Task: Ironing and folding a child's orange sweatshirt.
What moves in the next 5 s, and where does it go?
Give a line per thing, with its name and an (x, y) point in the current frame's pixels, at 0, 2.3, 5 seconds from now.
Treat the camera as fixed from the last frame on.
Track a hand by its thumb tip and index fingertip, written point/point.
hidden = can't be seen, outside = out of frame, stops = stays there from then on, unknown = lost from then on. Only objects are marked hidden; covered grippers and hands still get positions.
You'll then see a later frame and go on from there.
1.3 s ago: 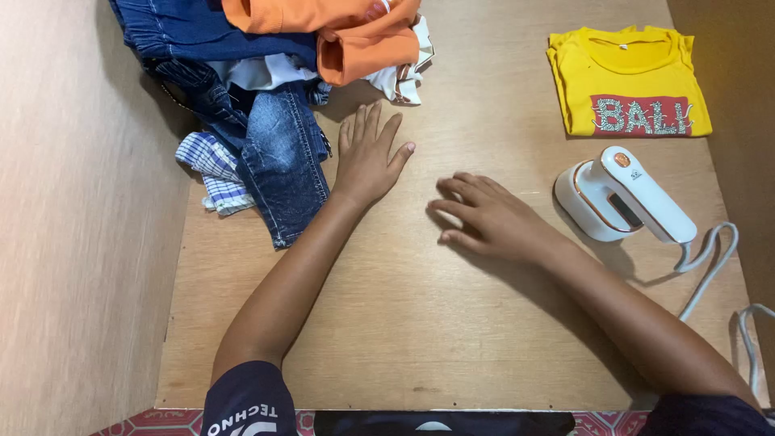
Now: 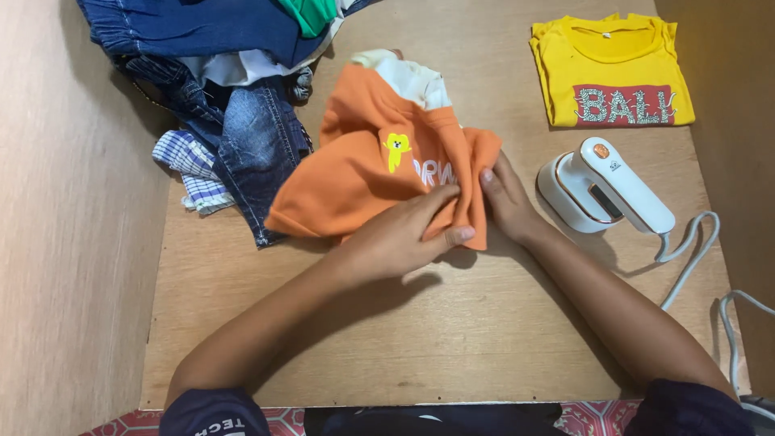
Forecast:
orange child's sweatshirt: (381, 163) (403, 211) (299, 57)
white garment with brown stripes: (406, 78) (358, 28) (358, 28)
right hand: (484, 172)/(473, 146) (473, 204)/(458, 188) (638, 38)/(636, 37)

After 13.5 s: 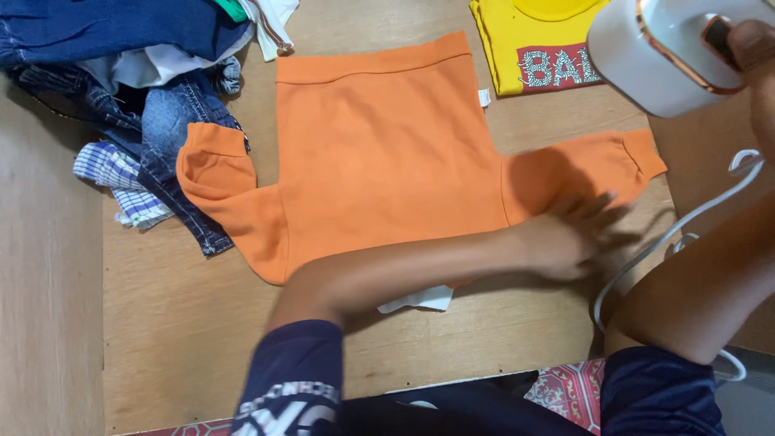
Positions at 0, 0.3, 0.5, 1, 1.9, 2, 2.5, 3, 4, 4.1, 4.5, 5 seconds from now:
small white iron: hidden (555, 80) (470, 144) (430, 144) (437, 87) (434, 90) (396, 97) (376, 128) (444, 114) (441, 106) (432, 53) (406, 41)
left hand: (602, 274)/(631, 234) (476, 296)/(498, 251) (446, 320)/(471, 262) (451, 327)/(470, 265) (456, 330)/(475, 267) stops

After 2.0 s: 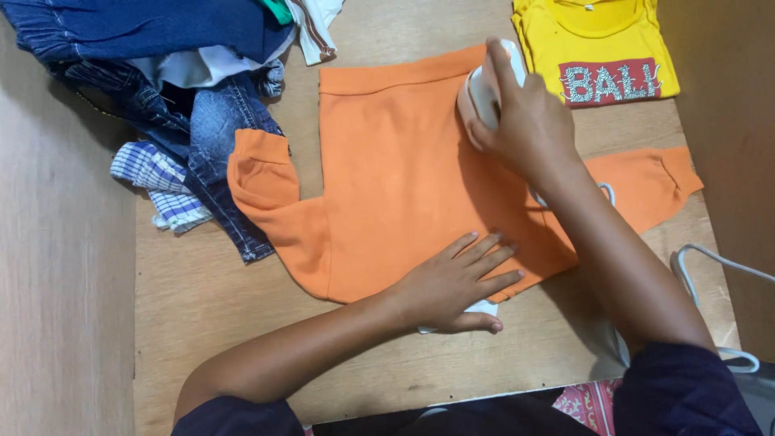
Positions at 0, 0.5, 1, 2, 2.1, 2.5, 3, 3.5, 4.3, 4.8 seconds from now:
small white iron: (492, 97) (454, 102) (435, 131) (498, 121) (496, 112) (491, 60) (462, 47) (495, 62) (491, 103) (483, 119)
right hand: (470, 122)/(498, 38) (443, 124)/(449, 47) (423, 155)/(423, 87) (483, 149)/(510, 63) (482, 138)/(507, 56) (481, 82)/outside (452, 69)/outside (483, 86)/outside (493, 131)/(497, 41) (479, 155)/(480, 75)

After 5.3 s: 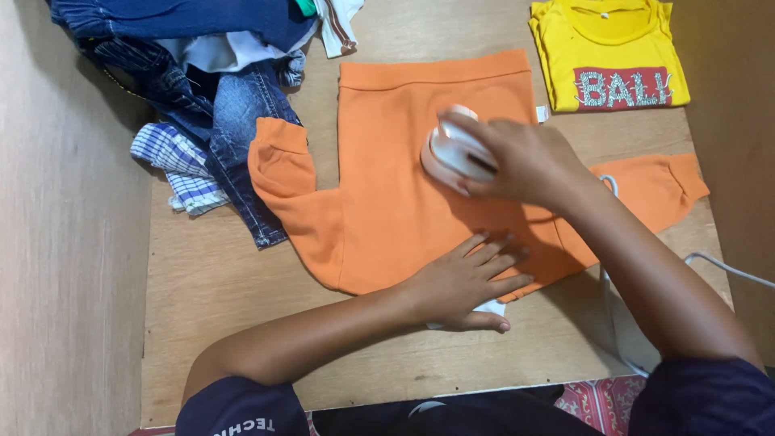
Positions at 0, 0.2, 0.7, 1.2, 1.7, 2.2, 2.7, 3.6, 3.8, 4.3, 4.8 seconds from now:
small white iron: (458, 153) (452, 111) (469, 143) (483, 142) (429, 136) (399, 175) (385, 191) (355, 106) (354, 133) (353, 115) (354, 124)
left hand: (509, 331)/(530, 276) (509, 331)/(528, 276) (390, 183)/(381, 160) (345, 189)/(331, 152) (470, 354)/(498, 311) (469, 363)/(497, 312) stops
right hand: (463, 194)/(444, 119) (452, 143)/(447, 60) (470, 180)/(462, 104) (486, 174)/(478, 100) (437, 172)/(413, 100) (414, 216)/(377, 149) (395, 221)/(361, 151) (344, 130)/(341, 56) (341, 149)/(343, 83) (341, 135)/(341, 59) (347, 149)/(335, 77)

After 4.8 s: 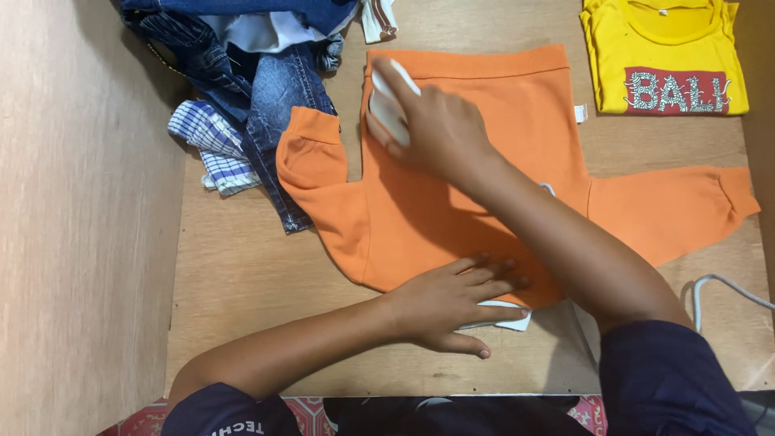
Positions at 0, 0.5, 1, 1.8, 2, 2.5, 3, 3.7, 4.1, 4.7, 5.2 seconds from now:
small white iron: (392, 108) (398, 190) (399, 153) (411, 210) (409, 223) (432, 192) (463, 178) (430, 126) (473, 118) (452, 98) (457, 132)
left hand: (488, 359)/(528, 313) (481, 361)/(521, 316) (484, 359)/(521, 312) (351, 130)/(359, 134) (397, 163)/(393, 139) (397, 165)/(392, 138) (398, 166)/(393, 156) (486, 344)/(520, 299) stops
right hand: (384, 132)/(378, 58) (390, 211)/(380, 146) (408, 182)/(374, 112) (429, 244)/(376, 189) (435, 260)/(378, 207) (444, 231)/(401, 177) (467, 209)/(442, 147) (431, 147)/(421, 77) (473, 153)/(471, 70) (450, 135)/(443, 51) (453, 165)/(445, 83)

